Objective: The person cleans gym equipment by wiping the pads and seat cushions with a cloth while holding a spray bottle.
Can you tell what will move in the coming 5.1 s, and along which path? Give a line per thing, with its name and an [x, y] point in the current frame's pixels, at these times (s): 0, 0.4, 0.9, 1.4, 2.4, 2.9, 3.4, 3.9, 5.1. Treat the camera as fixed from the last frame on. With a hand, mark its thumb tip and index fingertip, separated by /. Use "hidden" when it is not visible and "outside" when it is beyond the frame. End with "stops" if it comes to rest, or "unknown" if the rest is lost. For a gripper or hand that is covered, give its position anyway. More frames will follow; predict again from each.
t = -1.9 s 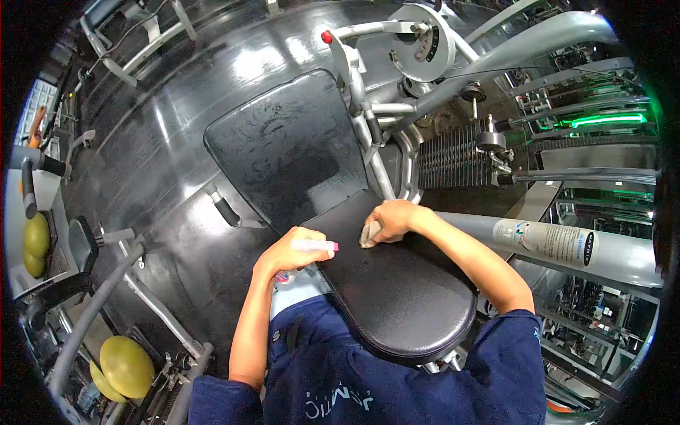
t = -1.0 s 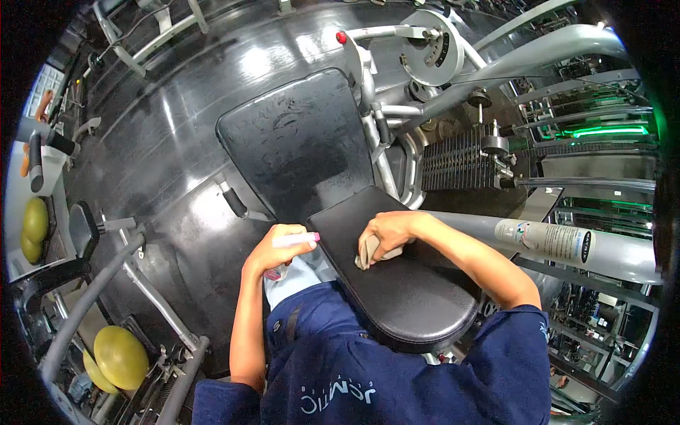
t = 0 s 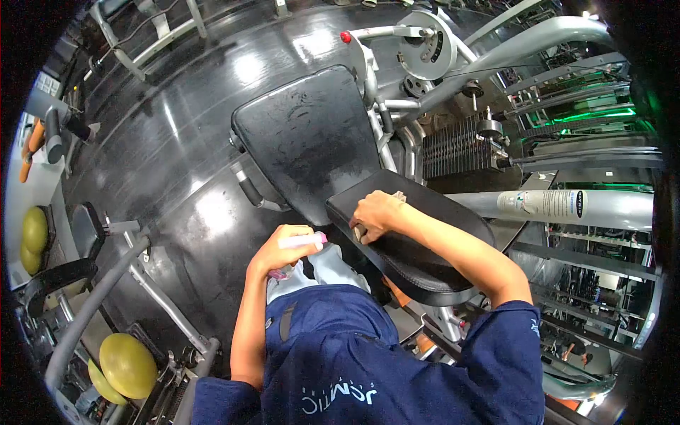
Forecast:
spray bottle with pink nozzle: [291, 252] [276, 271] [275, 277] [304, 270] [337, 263] [364, 239] [378, 229] [392, 206] [430, 195]
beige cleaning cloth: [372, 221] [364, 216] [378, 233] [397, 237] [415, 237] [420, 230] [427, 218] [443, 205] [461, 198]
left hand: [320, 248]/[315, 251] [303, 265]/[297, 268] [300, 272]/[297, 274] [334, 268]/[327, 270] [363, 253]/[352, 259] [390, 232]/[381, 239] [404, 228]/[395, 234] [415, 207]/[404, 212] [446, 199]/[436, 200]
right hand: [366, 240]/[358, 228] [341, 231]/[344, 230] [349, 243]/[353, 243] [369, 250]/[372, 248] [418, 253]/[403, 246] [428, 241]/[414, 238] [436, 229]/[420, 225] [451, 216]/[437, 213] [459, 203]/[453, 195]

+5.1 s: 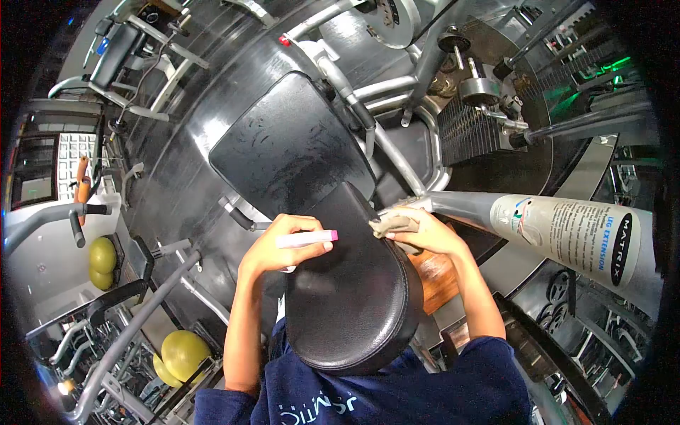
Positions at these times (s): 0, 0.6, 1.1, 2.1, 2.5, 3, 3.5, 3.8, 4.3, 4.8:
spray bottle with pink nozzle: [299, 248] [303, 253] [305, 265] [277, 311] [259, 327] [261, 321] [256, 324] [250, 327] [233, 334] [226, 347]
beige cleaning cloth: [394, 227] [404, 236] [410, 244] [381, 272] [360, 313] [335, 322] [309, 325] [310, 298] [290, 327] [309, 325]
left hand: [330, 247]/[318, 248] [332, 252]/[320, 255] [338, 266]/[321, 267] [305, 317]/[293, 312] [284, 337]/[273, 329] [282, 332]/[275, 325] [277, 335]/[270, 329] [270, 335]/[264, 331] [250, 339]/[246, 336] [241, 353]/[239, 350]
right hand: [388, 238]/[380, 226] [397, 246]/[392, 233] [401, 253]/[395, 239] [388, 283]/[377, 270] [372, 330]/[354, 320] [347, 335]/[329, 325] [321, 339]/[305, 328] [319, 308]/[309, 296] [295, 337]/[288, 324] [292, 348]/[298, 344]

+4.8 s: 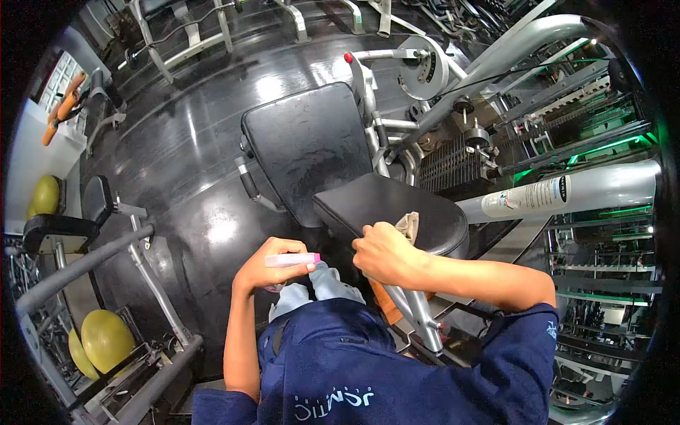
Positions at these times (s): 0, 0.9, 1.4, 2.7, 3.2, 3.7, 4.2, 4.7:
spray bottle with pink nozzle: [286, 267] [312, 276] [349, 264] [388, 249] [404, 235] [423, 213] [428, 204] [417, 196]
beige cleaning cloth: [403, 232] [422, 267] [425, 263] [458, 259] [473, 229] [469, 216] [466, 215] [460, 213]
left hand: [315, 269]/[303, 272] [340, 276]/[329, 279] [375, 260]/[367, 264] [412, 246]/[401, 248] [427, 237]/[410, 242] [443, 224]/[428, 221] [445, 216]/[435, 212] [433, 207]/[424, 203]
right hand: [370, 266]/[376, 263] [416, 287]/[409, 282] [405, 288]/[404, 283] [454, 268]/[457, 256] [464, 235]/[469, 222] [464, 219]/[464, 211] [462, 218]/[462, 210] [459, 218]/[455, 211]

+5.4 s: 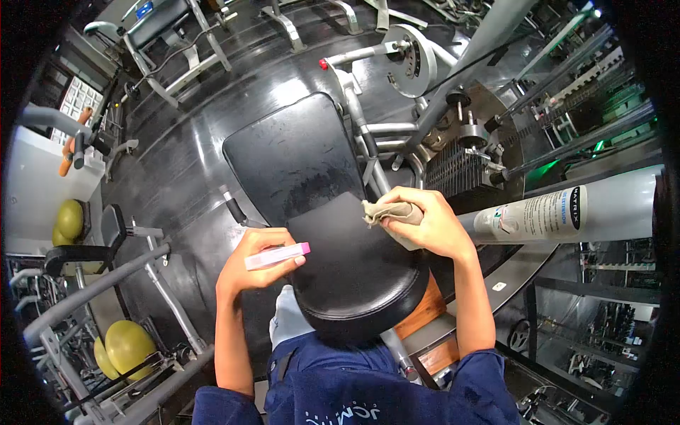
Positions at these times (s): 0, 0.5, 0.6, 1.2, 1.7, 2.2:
spray bottle with pink nozzle: [276, 258] [188, 264] [179, 263] [203, 231] [219, 223] [211, 224]
beige cleaning cloth: [393, 216] [236, 193] [230, 188] [238, 210] [248, 211] [245, 221]
left hand: [302, 262]/[292, 259] [200, 259]/[199, 262] [188, 256]/[190, 260] [207, 216]/[208, 224] [224, 213]/[225, 219] [215, 221]/[217, 226]
right hand: [388, 224]/[380, 207] [234, 205]/[237, 190] [229, 197]/[231, 183] [234, 213]/[238, 207] [245, 209]/[248, 206] [242, 225]/[244, 216]

